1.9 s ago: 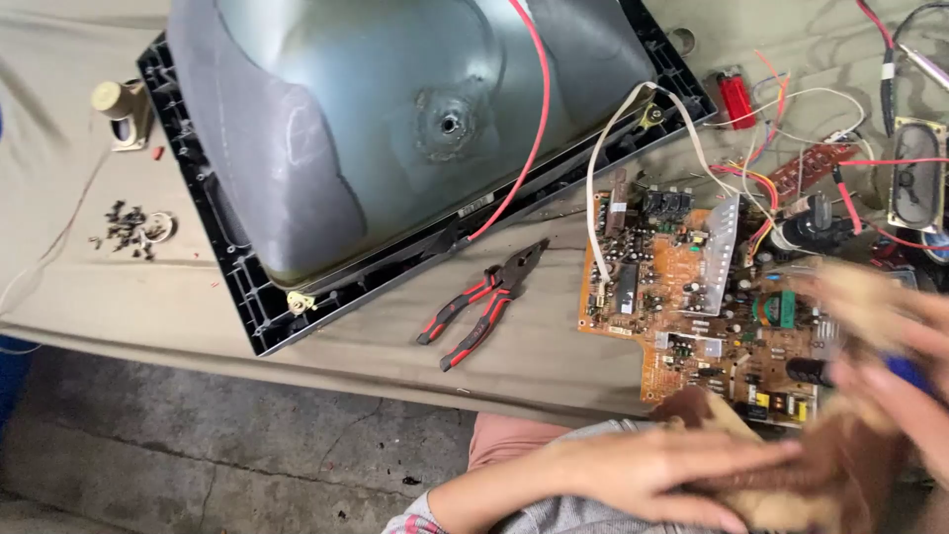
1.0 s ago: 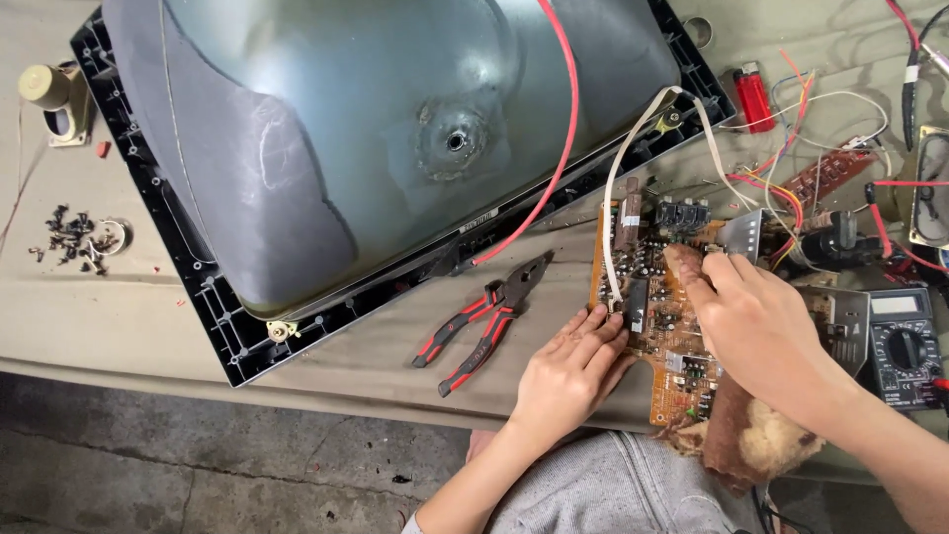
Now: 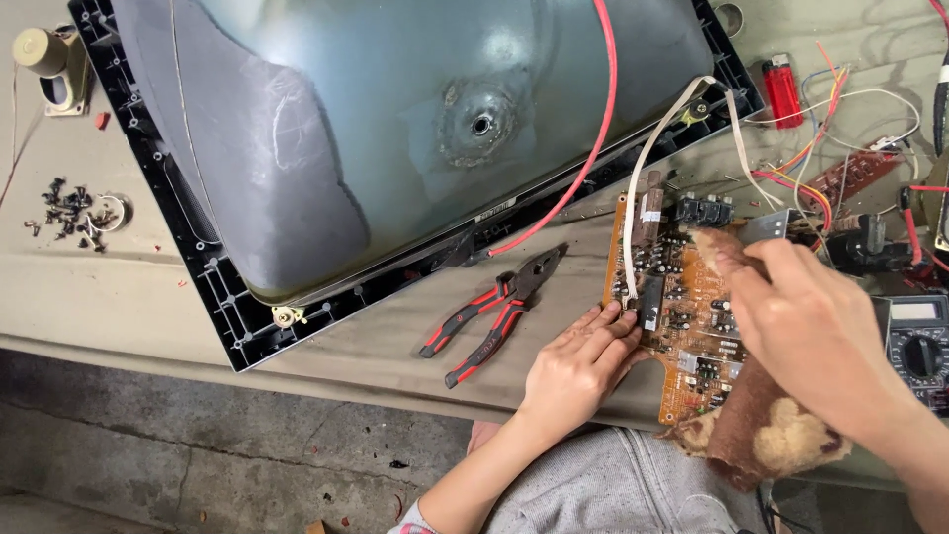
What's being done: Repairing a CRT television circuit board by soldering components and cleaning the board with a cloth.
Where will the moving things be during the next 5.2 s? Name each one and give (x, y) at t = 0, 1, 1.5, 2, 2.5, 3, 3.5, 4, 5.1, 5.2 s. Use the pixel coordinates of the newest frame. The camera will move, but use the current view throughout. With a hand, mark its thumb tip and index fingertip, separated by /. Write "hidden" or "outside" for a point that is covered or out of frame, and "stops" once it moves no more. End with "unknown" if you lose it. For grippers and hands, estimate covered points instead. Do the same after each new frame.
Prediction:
brown patterned cloth: (759, 423) (735, 427) (753, 405) (760, 392) (731, 406) (753, 383) (759, 384) (769, 378) stops
blue screwdriver: hidden hidden (755, 278) (739, 254) (731, 256) (723, 258) (741, 257) (760, 256) (754, 258) (771, 263)
right hand: (735, 288)/(745, 276) (703, 269)/(714, 270) (737, 280)/(728, 253) (726, 259)/(730, 247) (700, 266)/(680, 240) (710, 263)/(683, 247) (721, 264)/(687, 241) (747, 267)/(705, 246) (745, 268)/(728, 267) (748, 269)/(738, 265)

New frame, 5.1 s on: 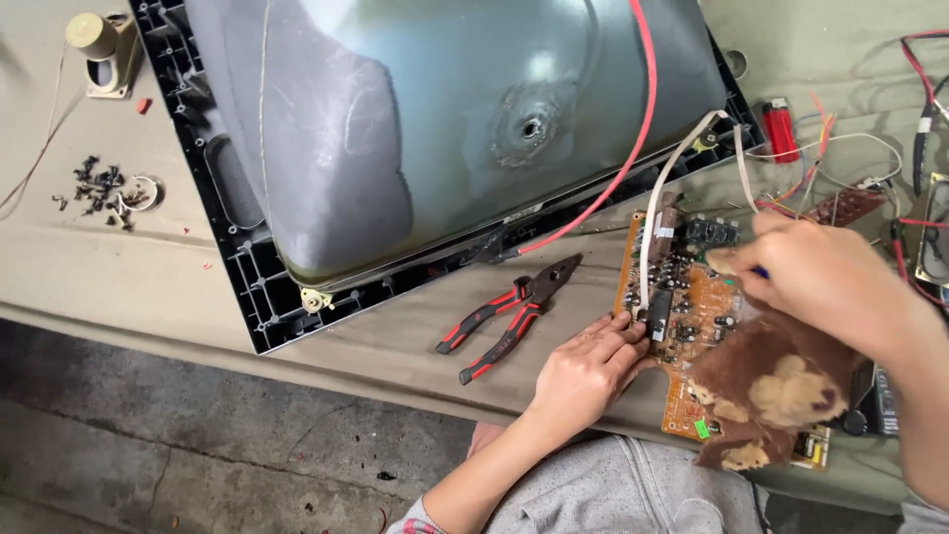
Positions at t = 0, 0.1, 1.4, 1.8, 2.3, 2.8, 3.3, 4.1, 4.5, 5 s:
brown patterned cloth: (771, 378) (773, 382) (726, 382) (734, 358) (739, 369) (732, 374) (753, 374) (754, 375) (746, 389) (743, 379)
blue screwdriver: (759, 271) (775, 275) hidden hidden hidden hidden (794, 299) (803, 307) hidden hidden
left hand: (654, 363)/(642, 343) (654, 362)/(642, 342) (647, 357)/(633, 346) (645, 360)/(634, 344) (646, 357)/(631, 337) (643, 340)/(630, 338) (631, 349)/(626, 336) (638, 337)/(635, 334) stops
right hand: (751, 280)/(735, 279) (755, 280)/(744, 277) (719, 259)/(718, 267) (747, 254)/(743, 271) (732, 270)/(702, 251) (715, 264)/(724, 264) (770, 290)/(760, 264) (776, 301)/(774, 280) (759, 326)/(758, 309) (755, 303)/(759, 296)

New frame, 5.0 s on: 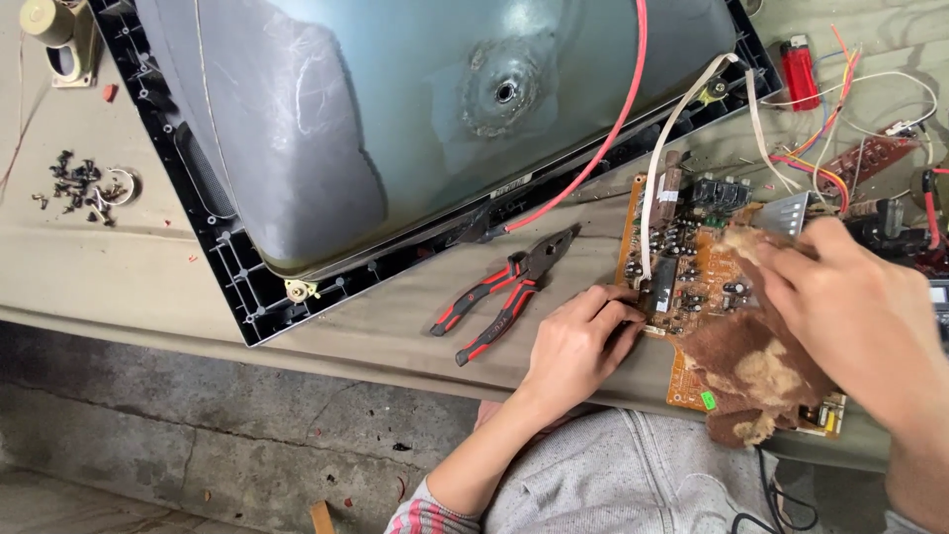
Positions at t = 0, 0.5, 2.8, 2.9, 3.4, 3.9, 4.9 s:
brown patterned cloth: (753, 356) (899, 508) outside outside outside outside outside
left hand: (638, 320)/(631, 319) (664, 325)/(662, 326) (687, 343)/(689, 340) (687, 343)/(689, 341) (697, 340)/(699, 337) (689, 343)/(688, 320) (676, 338)/(690, 332)
right hand: (768, 276)/(772, 266) outside/(882, 455) outside outside outside outside outside

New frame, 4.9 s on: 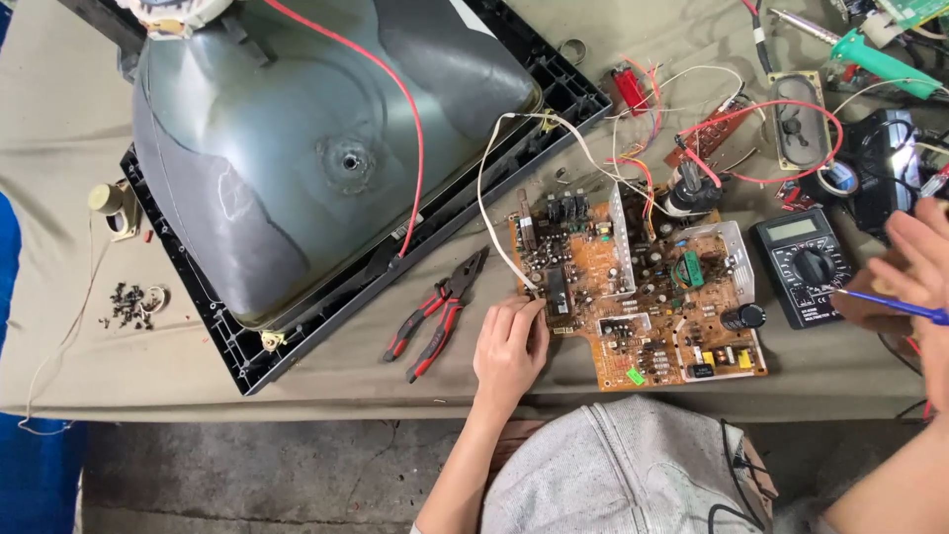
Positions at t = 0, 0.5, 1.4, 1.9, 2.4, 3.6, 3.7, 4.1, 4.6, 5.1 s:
brown patterned cloth: (908, 304) (882, 294) stops
blue screwdriver: (908, 309) (707, 307) (638, 317) stops
left hand: (538, 311)/(542, 302) (562, 269)/(559, 258) (585, 226)/(583, 224) (583, 226)/(581, 226) (576, 236)/(576, 228) stops
right hand: (916, 276)/(923, 214) (666, 281)/(674, 270) (607, 290)/(613, 289) stops

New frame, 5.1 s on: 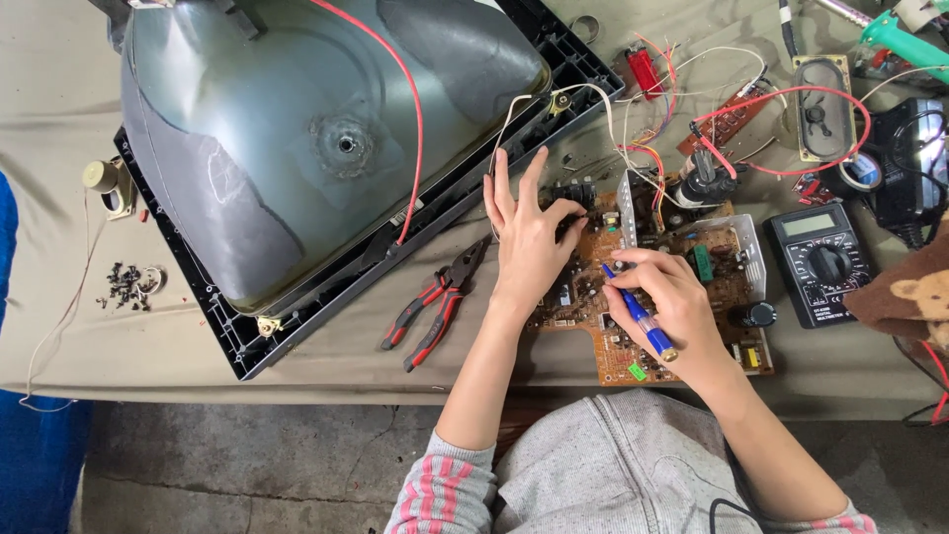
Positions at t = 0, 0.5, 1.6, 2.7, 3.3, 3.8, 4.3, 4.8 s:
blue screwdriver: (641, 314) (639, 315) (637, 321) (613, 361) (576, 365) (553, 345) stops
white ribbon cable: (497, 144) (497, 144) (497, 144) (446, 200) (446, 212) (448, 209) (452, 219) (451, 223)
left hand: (584, 221)/(577, 217) (581, 221)/(573, 215) (530, 284)/(536, 277) (493, 281)/(490, 276) (493, 291)/(496, 287) (514, 285)/(500, 295) (505, 292)/(492, 302) (506, 286)/(472, 283)
right hand: (608, 288)/(615, 288) (607, 288)/(613, 287) (604, 296)/(608, 291) (580, 337)/(586, 331) (550, 334)/(544, 330) (534, 319)/(531, 314) stops

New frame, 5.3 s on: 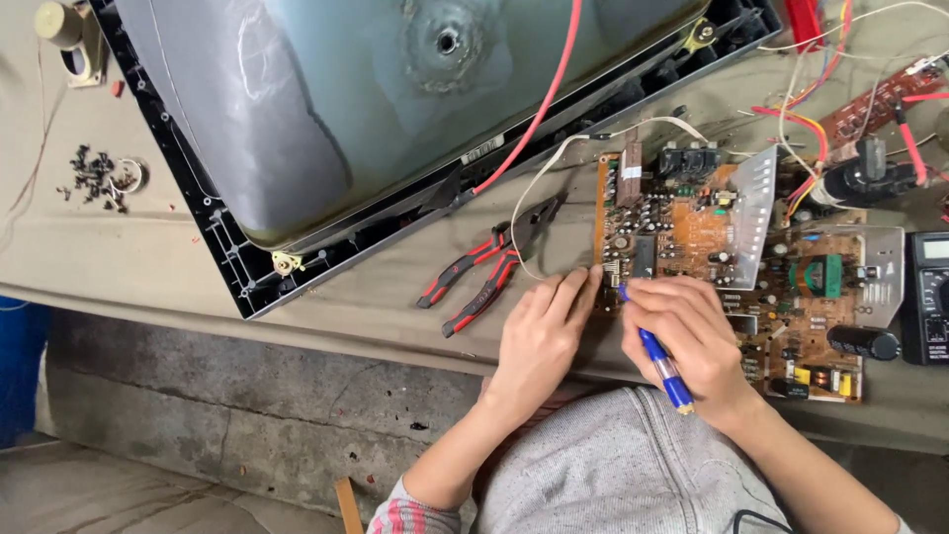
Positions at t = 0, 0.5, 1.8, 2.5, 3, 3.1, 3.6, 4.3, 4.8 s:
blue screwdriver: (658, 356) (651, 339) (672, 279) (680, 284) (650, 312) (651, 317) (650, 322) (650, 320) (674, 328)
left hand: (583, 296)/(599, 273) (577, 288)/(595, 259) (569, 289)/(586, 255) (566, 276)/(580, 254) (567, 274)/(583, 254) (563, 273)/(583, 248) stops
right hand: (623, 313)/(621, 313) (623, 289)/(626, 301) (622, 267)/(631, 270) (623, 275)/(633, 263) (620, 281)/(621, 278) (622, 286)/(625, 284) (615, 292)/(623, 290) (614, 286)/(624, 289) (641, 289)/(647, 290)

